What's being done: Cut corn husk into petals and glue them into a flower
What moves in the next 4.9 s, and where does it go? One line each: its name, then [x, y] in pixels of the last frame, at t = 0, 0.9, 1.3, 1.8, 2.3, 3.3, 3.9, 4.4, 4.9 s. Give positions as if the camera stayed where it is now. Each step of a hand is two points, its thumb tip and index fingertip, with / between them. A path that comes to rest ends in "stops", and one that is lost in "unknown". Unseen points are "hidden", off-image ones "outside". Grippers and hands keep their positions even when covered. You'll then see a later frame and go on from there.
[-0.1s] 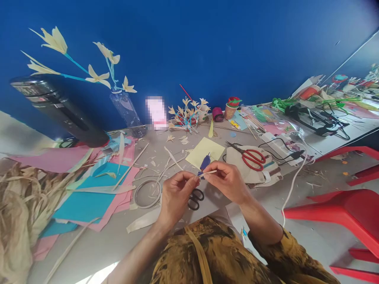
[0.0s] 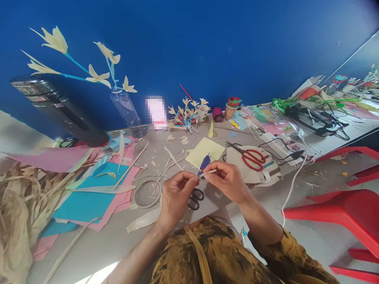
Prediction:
thin pale corn husk strip: [207, 174] [203, 175] [204, 176] [204, 176] [206, 186] [211, 189] [209, 192] [207, 189] [203, 182]
left hand: [197, 177]/[197, 184] [192, 173]/[196, 180] [199, 178]/[198, 185] [200, 180]/[197, 188] [206, 187]/[200, 196] [212, 192]/[211, 198] [214, 202]/[204, 201] [211, 194]/[205, 194] [202, 187]/[201, 191]
right hand: [205, 175]/[204, 175] [206, 174]/[207, 177] [204, 176]/[204, 179] [215, 172]/[213, 175] [213, 186]/[209, 185] [213, 187]/[214, 187] [210, 191]/[213, 191] [208, 185]/[211, 187] [205, 183]/[203, 181]

